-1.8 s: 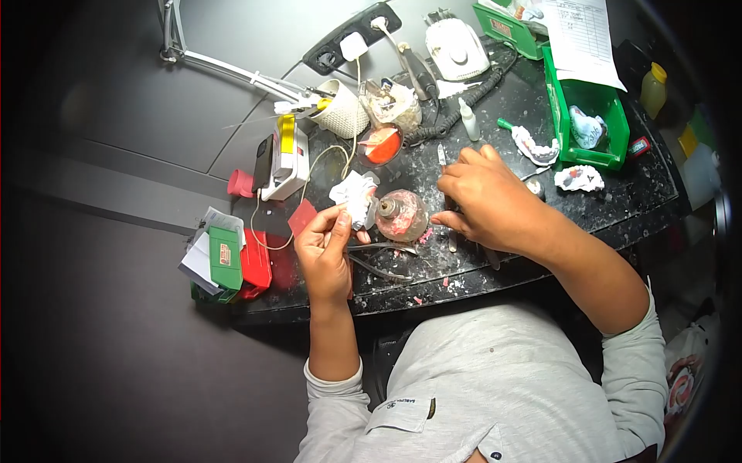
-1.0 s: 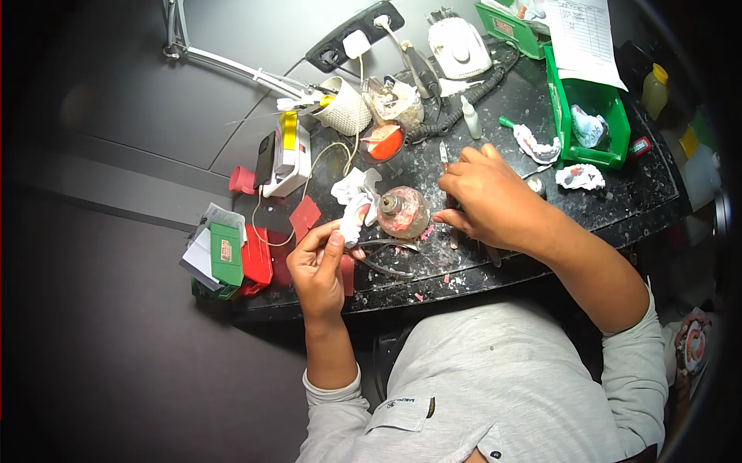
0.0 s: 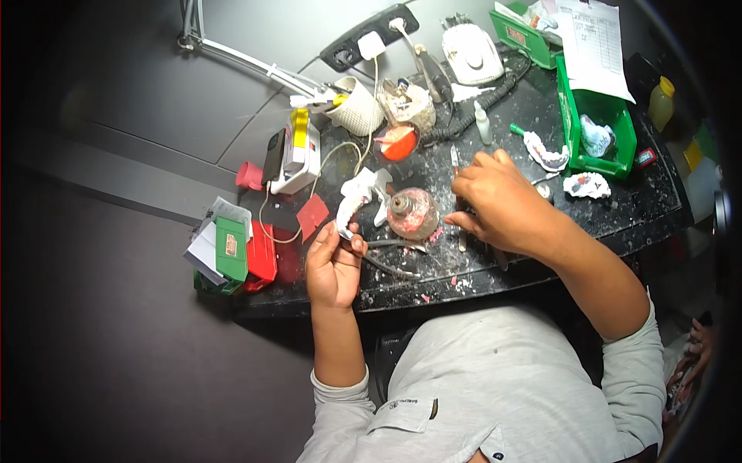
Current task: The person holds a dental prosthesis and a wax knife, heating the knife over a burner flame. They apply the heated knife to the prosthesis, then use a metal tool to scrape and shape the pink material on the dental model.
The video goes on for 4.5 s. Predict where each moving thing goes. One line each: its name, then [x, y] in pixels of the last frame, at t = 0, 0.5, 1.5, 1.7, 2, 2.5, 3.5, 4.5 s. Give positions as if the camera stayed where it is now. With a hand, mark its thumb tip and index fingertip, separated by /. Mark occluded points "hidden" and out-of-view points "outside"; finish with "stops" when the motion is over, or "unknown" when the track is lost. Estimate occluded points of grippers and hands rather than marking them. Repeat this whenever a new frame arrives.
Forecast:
white dental model with pink wax: [350, 212] [366, 190] [381, 189] [361, 201] [339, 244] [366, 271] [397, 285] [388, 283]
left hand: [329, 226]/[343, 214] [352, 198]/[360, 189] [368, 194]/[373, 186] [342, 211]/[353, 202] [320, 262]/[335, 247] [343, 291]/[368, 272] [365, 304]/[394, 285] [353, 299]/[390, 279]

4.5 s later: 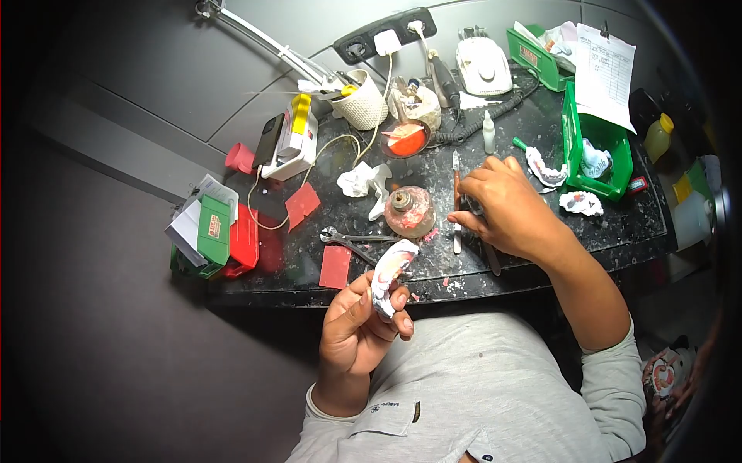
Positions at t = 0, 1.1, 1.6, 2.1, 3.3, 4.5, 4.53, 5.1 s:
white dental model with pink wax: [391, 275] [363, 269] [365, 273] [363, 273] [365, 291] [372, 282] stops
wooden-handled wax knife: [457, 200] [455, 202] [462, 188] [451, 157] [456, 166] [452, 161] [452, 161] [441, 209]
left hand: [353, 290]/[392, 272] [356, 285]/[369, 259] [352, 287]/[354, 256] [366, 294]/[352, 245] [383, 318]/[347, 258] [385, 309]/[358, 250] [385, 308]/[358, 250] [390, 304]/[363, 249]
right hand: [458, 214]/[472, 200] [450, 185]/[450, 171] [462, 162]/[458, 151] [471, 150]/[467, 131] [468, 156]/[467, 142] [466, 150]/[465, 144] [466, 150]/[464, 145] [458, 200]/[442, 182]

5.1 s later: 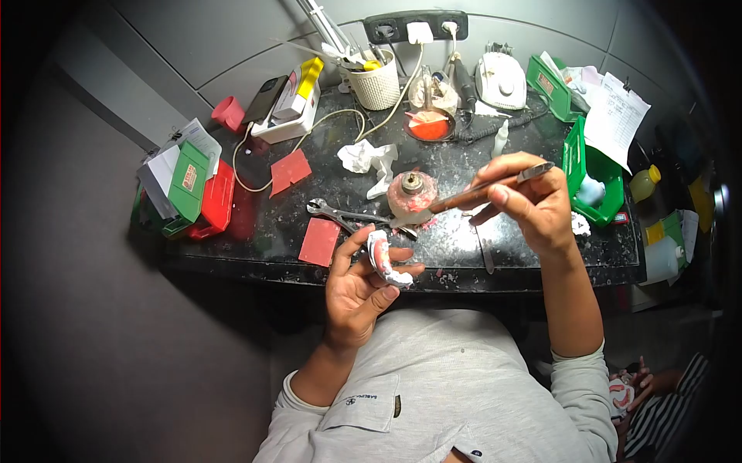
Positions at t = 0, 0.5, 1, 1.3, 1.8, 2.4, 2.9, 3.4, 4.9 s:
wooden-handled wax knife: [473, 196] [463, 215] [463, 215] [463, 215] [463, 215] [480, 160] [480, 159] [480, 160] [488, 172]
right hand: [496, 190]/[482, 170] [480, 214]/[468, 200] [479, 215]/[466, 198] [477, 216]/[465, 199] [477, 216]/[465, 199] [496, 154]/[489, 147] [495, 154]/[489, 147] [495, 154]/[487, 147] [499, 174]/[497, 161]

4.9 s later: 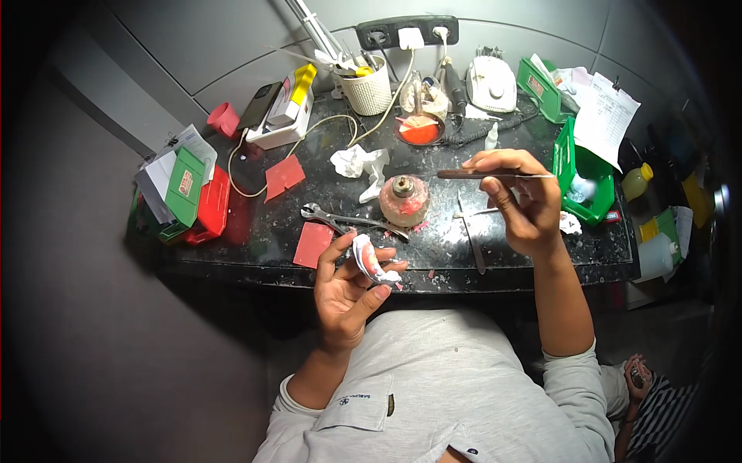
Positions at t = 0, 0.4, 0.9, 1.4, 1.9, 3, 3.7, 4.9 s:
wooden-handled wax knife: [475, 174] [472, 176] [481, 158] [481, 159] [478, 170] [481, 140] [463, 172] [445, 215]
left hand: [388, 286]/[353, 229] [387, 286]/[353, 229] [386, 286]/[353, 230] [385, 286]/[353, 229] [386, 285]/[354, 230] [387, 282]/[360, 226] [381, 286]/[364, 225] [380, 279]/[368, 225]
right hand: [487, 176]/[484, 163] [479, 180]/[475, 165] [483, 161]/[482, 151] [486, 158]/[484, 152] [481, 170]/[480, 164] [493, 144]/[493, 131] [479, 170]/[475, 159] [458, 214]/[452, 201]

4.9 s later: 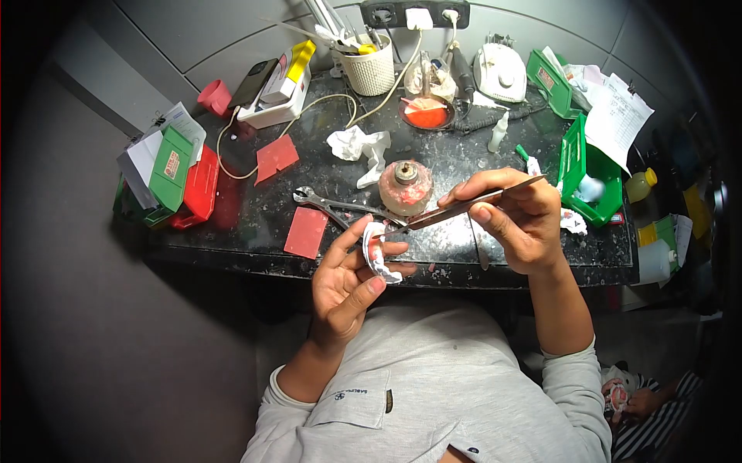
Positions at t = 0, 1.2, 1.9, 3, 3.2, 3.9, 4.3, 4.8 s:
white dental model with pink wax: [376, 253] [374, 255] [380, 262] [388, 305] [389, 304] [387, 301] [382, 284] [379, 280]
wooden-handled wax knife: [456, 208] [477, 163] [478, 183] [483, 163] stops
left hand: [380, 275]/[367, 213] [380, 283]/[364, 216] [375, 286]/[376, 223] [397, 351]/[363, 245] [403, 352]/[363, 245] [403, 344]/[360, 243] [404, 319]/[359, 250] [402, 313]/[351, 245]
right hand: [470, 208]/[465, 194] [499, 161]/[492, 153] [499, 174]/[490, 171] unknown

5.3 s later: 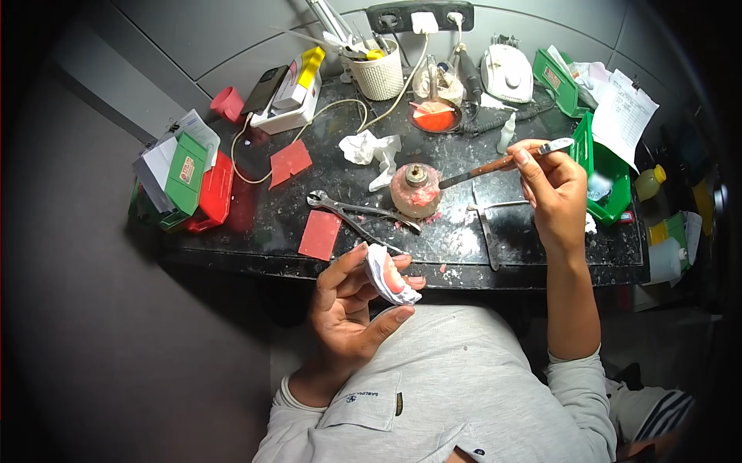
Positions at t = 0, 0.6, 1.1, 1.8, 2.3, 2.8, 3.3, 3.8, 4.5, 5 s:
white dental model with pink wax: [388, 278] [391, 279] [394, 273] [383, 251] [381, 248] [372, 240] [351, 186] [386, 149] [410, 157] [420, 157]
wooden-handled wax knife: [495, 164] [494, 165] [494, 165] [495, 166] [496, 166] [500, 166] [521, 165] [548, 166] [556, 169] [557, 168]
left hand: [412, 310]/[358, 239] [410, 317]/[365, 240] [410, 303]/[367, 237] [368, 263]/[380, 221] [331, 250]/[391, 241] [332, 235]/[384, 219] [327, 193]/[350, 166] [377, 154]/[379, 130] [412, 171]/[400, 133] [427, 175]/[410, 133]
right hand: [518, 152]/[512, 150] [516, 152]/[511, 152] [517, 153]/[513, 151] [518, 152]/[513, 154] [520, 154]/[515, 153] [524, 154]/[516, 153] [538, 158]/[533, 160] [561, 165]/[555, 168] stops

